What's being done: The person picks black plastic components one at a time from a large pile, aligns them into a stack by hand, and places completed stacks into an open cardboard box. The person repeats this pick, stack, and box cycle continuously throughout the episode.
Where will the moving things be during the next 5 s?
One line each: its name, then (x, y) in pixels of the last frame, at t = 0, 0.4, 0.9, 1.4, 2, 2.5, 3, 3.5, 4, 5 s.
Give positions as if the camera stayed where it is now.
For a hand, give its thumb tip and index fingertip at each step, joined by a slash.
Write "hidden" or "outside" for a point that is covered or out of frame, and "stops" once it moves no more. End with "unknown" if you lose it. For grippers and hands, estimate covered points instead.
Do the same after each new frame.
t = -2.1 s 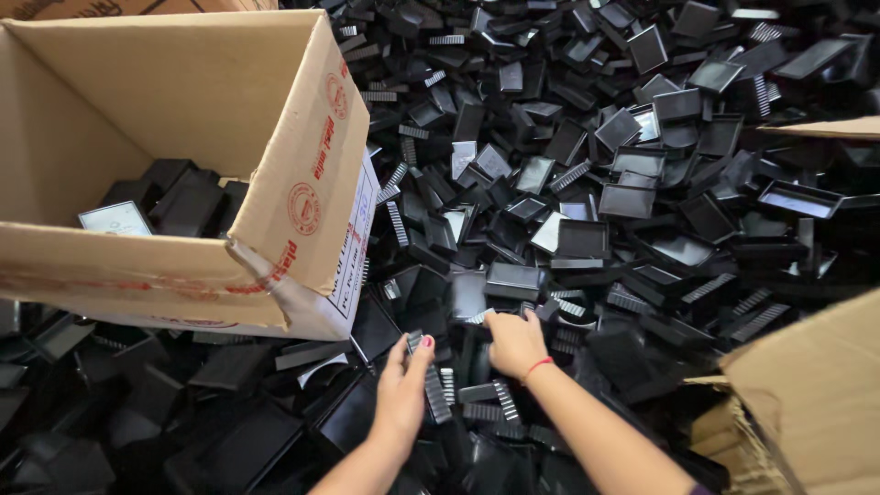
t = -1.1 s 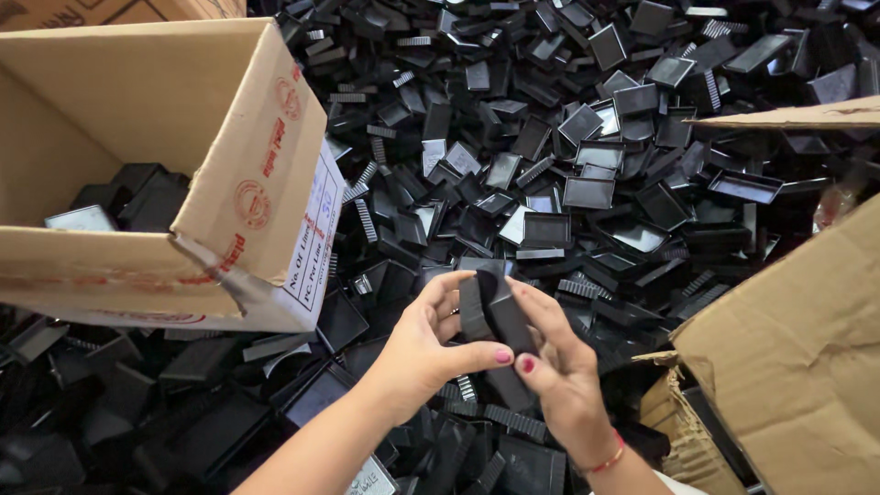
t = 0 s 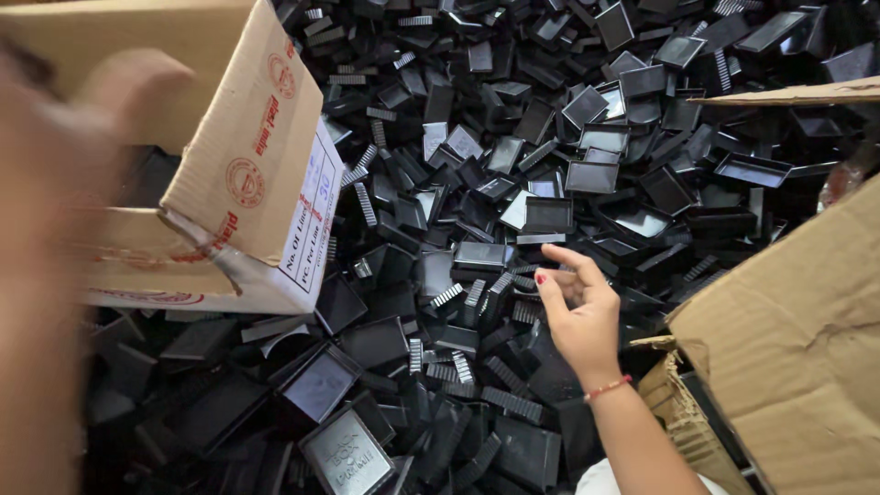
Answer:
black plastic case half: hidden hidden (469, 347) (477, 341) (508, 303) (499, 293) (477, 305) (474, 314) (219, 211) hidden
black ribbed plastic case half: hidden hidden hidden hidden hidden (374, 324) (457, 312) (463, 318) (213, 220) hidden
left hand: (207, 100)/(126, 49) (383, 333)/(389, 324) (454, 403)/(451, 351) (451, 354)/(441, 358) (477, 376)/(468, 362) (365, 356)/(375, 296) (479, 332)/(443, 239) (474, 343)/(442, 254) (327, 258)/(229, 210) (390, 375)/(393, 353)
right hand: (539, 274)/(547, 248) (438, 374)/(440, 326) (467, 349)/(475, 337) (494, 318)/(481, 326) (534, 288)/(513, 290) (522, 279)/(500, 280) (500, 325)/(490, 271) (467, 352)/(487, 282) (497, 330)/(508, 277) (443, 416)/(437, 362)

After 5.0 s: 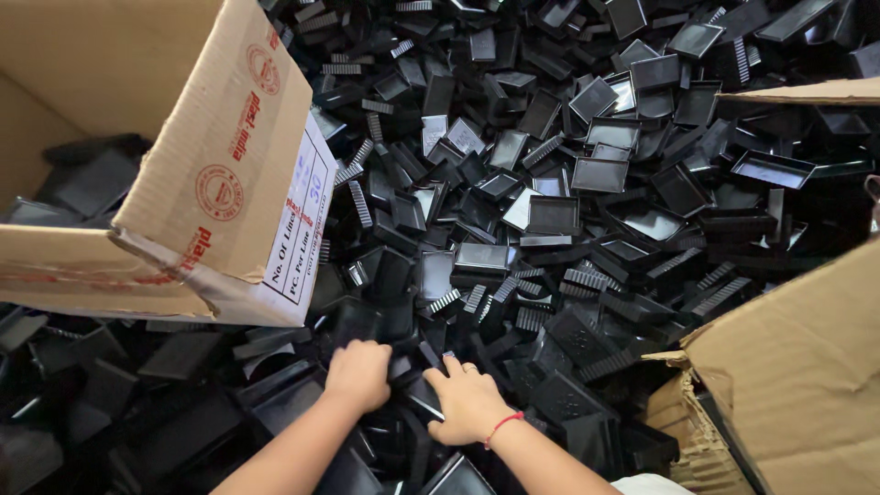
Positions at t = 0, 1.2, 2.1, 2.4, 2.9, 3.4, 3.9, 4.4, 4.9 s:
black ribbed plastic case: (426, 399) (451, 335) (89, 50) hidden hidden hidden hidden hidden hidden
black plastic case half: hidden (300, 406) (300, 406) (300, 406) (342, 433) (383, 365) (434, 334) (443, 338) (433, 335)
black ribbed plastic case half: hidden hidden (320, 481) (320, 481) (381, 452) (450, 325) (452, 326) (452, 332) (440, 331)
left hand: (380, 384)/(383, 360) (439, 315)/(438, 290) (216, 182)/(133, 160) (324, 307)/(300, 287) (376, 396)/(368, 404) (377, 348)/(370, 339) (430, 324)/(417, 282) (433, 334)/(426, 286) (422, 330)/(423, 290)
right hand: (434, 429)/(429, 371) (472, 328)/(459, 291) (450, 359)/(449, 307) outside/(305, 484) (400, 472)/(378, 427) (459, 336)/(449, 307) (465, 345)/(464, 287) (468, 353)/(457, 298) (457, 365)/(453, 307)

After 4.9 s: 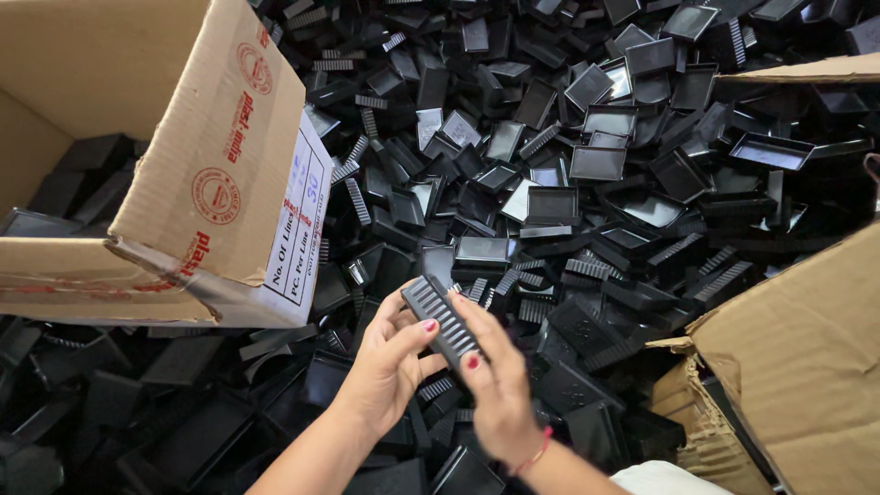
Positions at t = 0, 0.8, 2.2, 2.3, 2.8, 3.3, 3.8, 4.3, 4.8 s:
black plastic case half: hidden hidden (423, 389) (403, 350) hidden hidden hidden hidden hidden
black plastic case half: hidden hidden (442, 356) (444, 358) (480, 311) (507, 297) (460, 305) (462, 316) (457, 318)
black ribbed plastic case half: hidden hidden hidden hidden hidden (429, 328) (411, 321) (446, 321) (446, 324)
left hand: (428, 323)/(427, 284) (163, 139)/(105, 91) (418, 410)/(417, 362) (411, 380)/(393, 329) (417, 371)/(430, 339) (407, 348)/(422, 320) (420, 308)/(433, 267) (452, 333)/(423, 264) (442, 329)/(421, 265)
right hand: (465, 357)/(459, 299) (510, 290)/(512, 258) (452, 379)/(445, 355) (463, 367)/(454, 356) (505, 325)/(509, 290) (513, 305)/(526, 280) (472, 308)/(468, 296) (471, 336)/(462, 286) (471, 353)/(465, 294)

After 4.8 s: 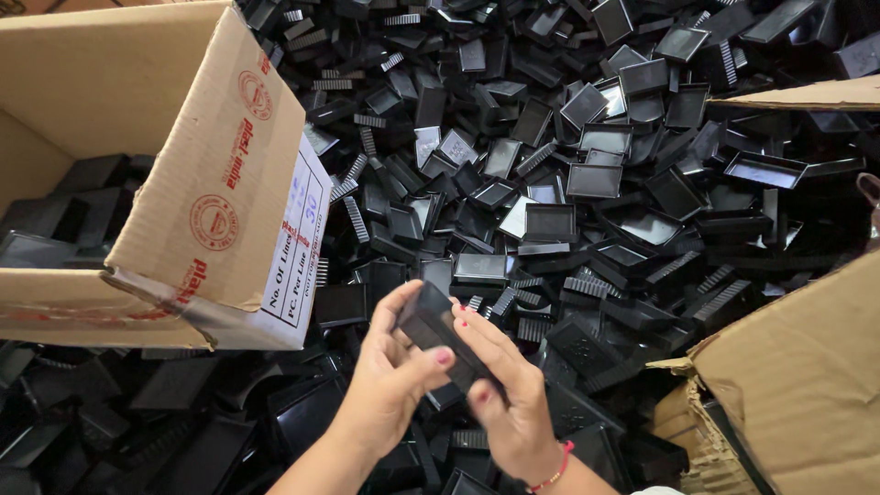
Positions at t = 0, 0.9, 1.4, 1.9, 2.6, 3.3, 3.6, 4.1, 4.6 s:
black ribbed plastic case half: hidden (432, 385) (424, 385) (437, 379) (453, 336) (438, 337) (435, 350) (399, 374) outside
black plastic case half: hidden hidden hidden (400, 351) (419, 353) (406, 374) (422, 380) (400, 390) outside
left hand: (439, 355)/(417, 287) (333, 225)/(313, 198) (350, 314)/(357, 267) (401, 361)/(404, 352) (423, 386)/(417, 304) (407, 361)/(401, 329) (430, 370)/(419, 340) (393, 357)/(369, 359) (238, 192)/(114, 135)
right hand: (468, 381)/(462, 320) (513, 304)/(517, 290) (425, 427)/(424, 364) (442, 416)/(444, 385) (467, 332)/(452, 303) (450, 352)/(441, 311) (449, 359)/(432, 324) (419, 420)/(402, 362) (497, 310)/(503, 280)

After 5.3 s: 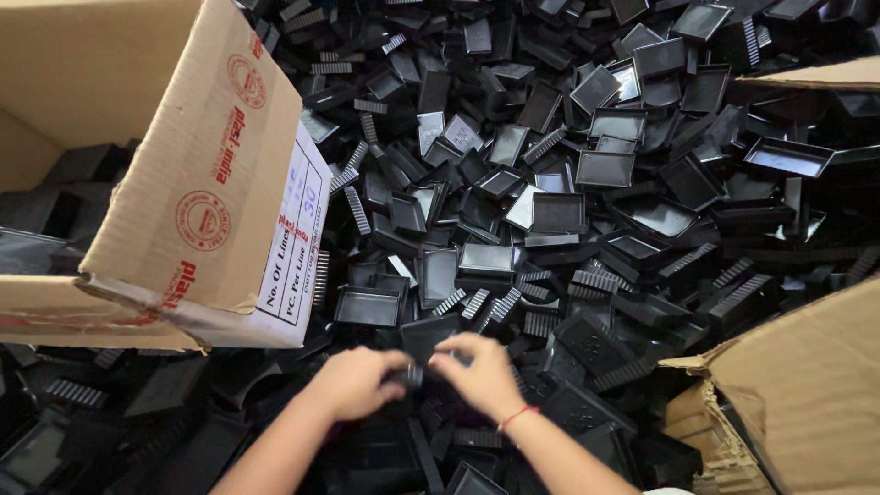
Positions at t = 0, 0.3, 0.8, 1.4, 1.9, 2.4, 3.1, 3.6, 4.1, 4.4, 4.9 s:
black ribbed plastic case half: (401, 377) (406, 334) (439, 371) (439, 361) (465, 353) (440, 333) (446, 347) (303, 409) hidden hidden hidden
black plastic case half: (443, 360) (458, 308) (447, 367) (496, 354) (480, 358) (457, 331) (455, 344) (318, 405) hidden hidden hidden
black plastic case half: (461, 362) (461, 362) (461, 362) (461, 362) (461, 362) (461, 362) (461, 362) (461, 362) (461, 362) (456, 358) (469, 311)
left hand: (403, 390)/(410, 362) (377, 300)/(404, 289) (388, 321)/(435, 311) (424, 320)/(451, 330) (467, 343)/(436, 307) (448, 344)/(420, 275) (448, 358)/(421, 283) (327, 366)/(271, 312) (397, 315)/(386, 291) (412, 343)/(428, 312) (435, 344)/(442, 310)
right hand: (438, 361)/(441, 349) (478, 319)/(480, 292) (429, 368)/(438, 303) (512, 293)/(488, 299) (487, 315)/(478, 288) (472, 352)/(458, 301) (454, 393)/(456, 314) (512, 389)/(509, 334) (462, 378)/(463, 334) (468, 412)/(467, 375) (487, 315)/(493, 279)

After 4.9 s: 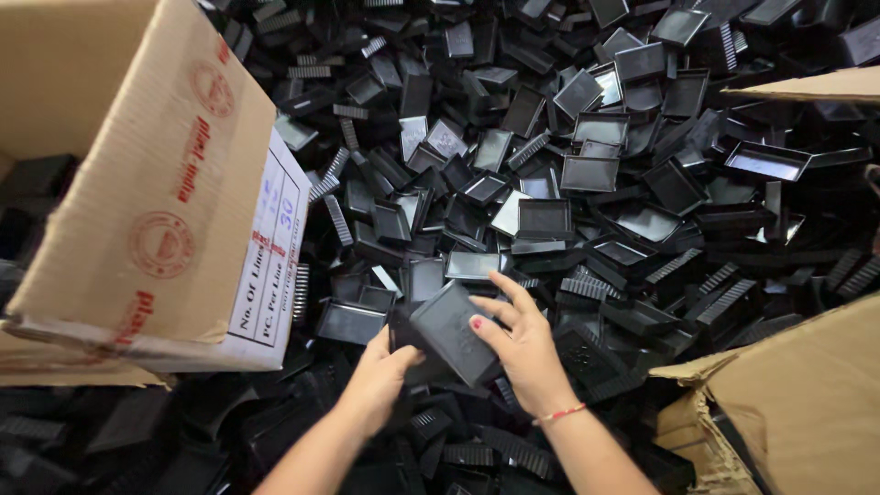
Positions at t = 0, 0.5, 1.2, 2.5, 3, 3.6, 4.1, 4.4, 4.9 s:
black plastic case half: (455, 331) (474, 324) (456, 349) outside stops
black ribbed plastic case half: (410, 344) (439, 347) (447, 352) outside stops
black plastic case half: hidden hidden hidden hidden (358, 419) (336, 383) (331, 388) (407, 381) (416, 342)
black plastic case half: hidden hidden hidden hidden (442, 378) (431, 345) (437, 342) (437, 359) (502, 318)
left hand: (422, 357)/(429, 321) (441, 349)/(433, 285) (447, 372)/(413, 300) (319, 413)/(321, 392) (370, 422)/(357, 408) (319, 369)/(335, 350) (340, 367)/(316, 339) (411, 361)/(398, 313) (436, 374)/(402, 293)
right hand: (474, 326)/(480, 288) (476, 342)/(474, 287) (447, 391)/(452, 321) (465, 415)/(465, 390) (458, 365)/(456, 358) (438, 358)/(438, 335) (460, 340)/(454, 327) (460, 382)/(456, 329) (531, 316)/(501, 281)

